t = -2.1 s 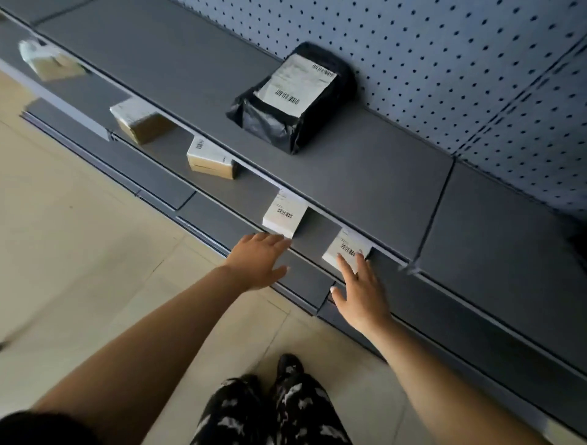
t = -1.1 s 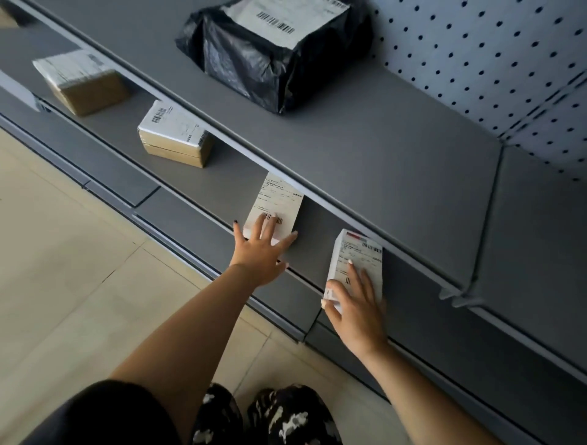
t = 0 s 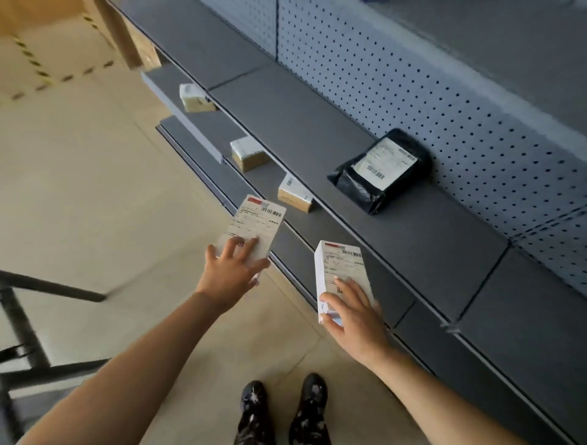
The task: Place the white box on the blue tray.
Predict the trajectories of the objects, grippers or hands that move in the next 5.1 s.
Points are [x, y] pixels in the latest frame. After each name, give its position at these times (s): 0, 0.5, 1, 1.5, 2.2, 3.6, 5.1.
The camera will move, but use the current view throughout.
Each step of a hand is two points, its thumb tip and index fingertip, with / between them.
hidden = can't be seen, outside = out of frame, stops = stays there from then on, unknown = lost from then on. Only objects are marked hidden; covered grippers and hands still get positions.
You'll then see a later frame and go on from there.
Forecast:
white box with red-marked shipping label: [251, 231] [23, 76] outside outside outside outside outside
white box with red-marked shipping label: [342, 278] [213, 142] outside outside outside outside outside
left hand: [250, 296]/[261, 268] [86, 208]/[76, 159] outside outside outside outside outside
right hand: [324, 316]/[324, 303] [199, 231]/[198, 205] outside outside outside outside outside

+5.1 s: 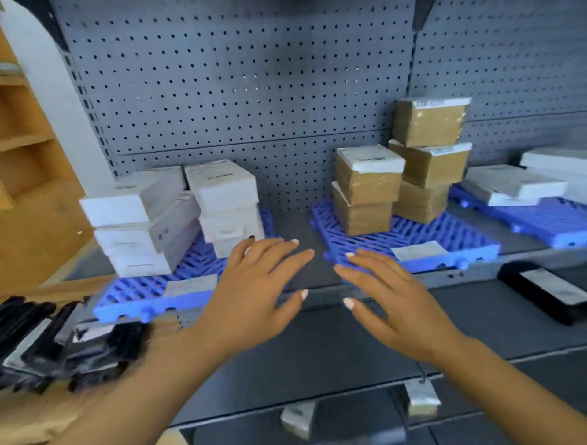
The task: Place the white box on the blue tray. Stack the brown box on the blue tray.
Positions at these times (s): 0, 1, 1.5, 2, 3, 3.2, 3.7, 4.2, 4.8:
brown cardboard box with white label: [421, 397] [421, 397] [421, 397] [421, 397] [417, 382] [422, 389] [448, 412] [542, 371] outside
brown cardboard box with white label: hidden [486, 375] [486, 375] [486, 375] [482, 364] [487, 373] [516, 419] outside outside
left hand: [306, 292]/[309, 253] outside/[447, 429] outside/[477, 426] [525, 434]/[504, 404] [438, 418]/[433, 392] [441, 424]/[437, 404] outside/[467, 431] [572, 430]/[567, 404] outside
right hand: [348, 298]/[338, 268] outside outside outside/[567, 418] [463, 380]/[458, 360] [472, 393]/[463, 373] outside/[506, 435] outside outside

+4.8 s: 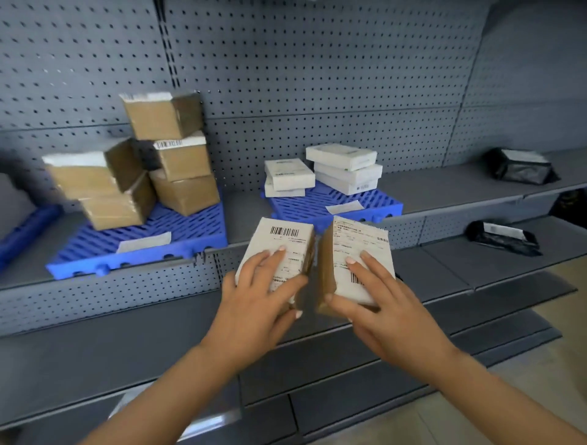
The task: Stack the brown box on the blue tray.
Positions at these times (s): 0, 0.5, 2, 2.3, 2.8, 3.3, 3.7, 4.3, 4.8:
brown cardboard box with white label: [277, 254] [138, 220] [57, 128] stops
brown cardboard box with white label: [356, 264] [249, 205] [124, 114] [65, 56] outside [30, 62] stops
left hand: [297, 313]/[299, 280] [168, 282]/[167, 241] [84, 173]/[58, 93] [42, 110]/[10, 37] outside [1, 64]/outside outside [29, 364]/[30, 316] outside
right hand: [353, 313]/[328, 292] [256, 261]/[208, 239] [131, 163]/[56, 131] [89, 113]/[5, 77] [18, 73]/outside [48, 89]/[15, 33] [29, 102]/outside [78, 333]/[55, 298] outside/[35, 424]

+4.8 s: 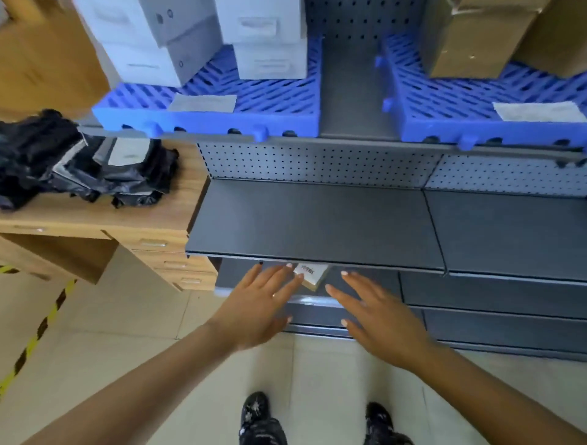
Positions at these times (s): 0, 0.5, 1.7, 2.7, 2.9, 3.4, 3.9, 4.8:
brown cardboard box with white label: [312, 274] [312, 274] [314, 272] [396, 320] [447, 319] outside hidden hidden
left hand: [289, 323]/[297, 280] [248, 322]/[265, 287] [302, 277]/[307, 256] [360, 337]/[390, 300] [391, 335]/[436, 289] outside unknown
right hand: [345, 321]/[334, 284] [307, 351]/[306, 313] [313, 282]/[320, 261] [374, 353]/[415, 325] [417, 363]/[482, 328] unknown

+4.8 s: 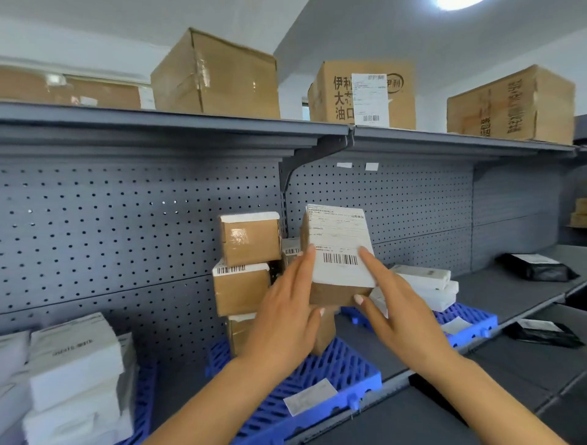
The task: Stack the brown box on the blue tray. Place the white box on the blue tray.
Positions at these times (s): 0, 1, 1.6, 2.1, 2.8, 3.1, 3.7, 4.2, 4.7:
brown cardboard box with white label: [337, 254] [301, 225] [294, 232] [296, 225] stops
left hand: [327, 302]/[310, 248] [316, 240]/[329, 205] [312, 247]/[308, 216] [334, 290]/[321, 261] [233, 424]/[210, 373] outside/[199, 414] [403, 375]/[378, 340] [450, 326]/[424, 303] [443, 308]/[423, 288]
right hand: [354, 298]/[357, 248] [338, 245]/[344, 218] [336, 251]/[328, 227] [357, 287]/[342, 260] [296, 403]/[272, 358] [302, 440]/[273, 397] [441, 372]/[412, 344] [486, 326]/[464, 304] [481, 305]/[463, 289]

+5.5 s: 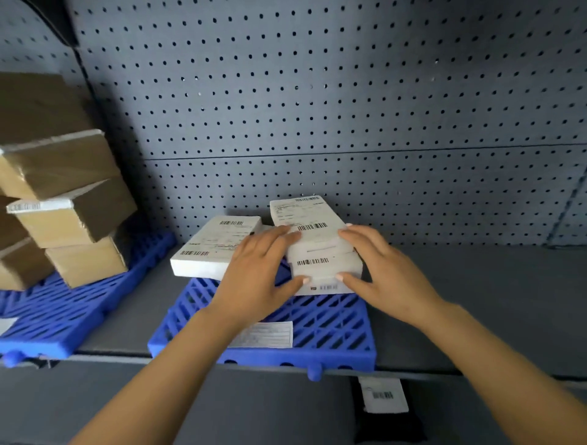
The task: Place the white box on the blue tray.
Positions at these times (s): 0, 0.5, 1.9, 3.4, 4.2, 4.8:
flat white box with barcode label: [307, 223] [316, 219] [320, 216] stops
left hand: [309, 275]/[298, 235] [306, 263]/[304, 219] [297, 251]/[298, 209] [300, 246]/[302, 206] [304, 236]/[303, 203] [296, 260]/[300, 208]
right hand: [339, 274]/[339, 229] [338, 266]/[341, 220] [334, 263]/[336, 218] [333, 252]/[336, 211] [337, 236]/[341, 211] [339, 260]/[342, 211]

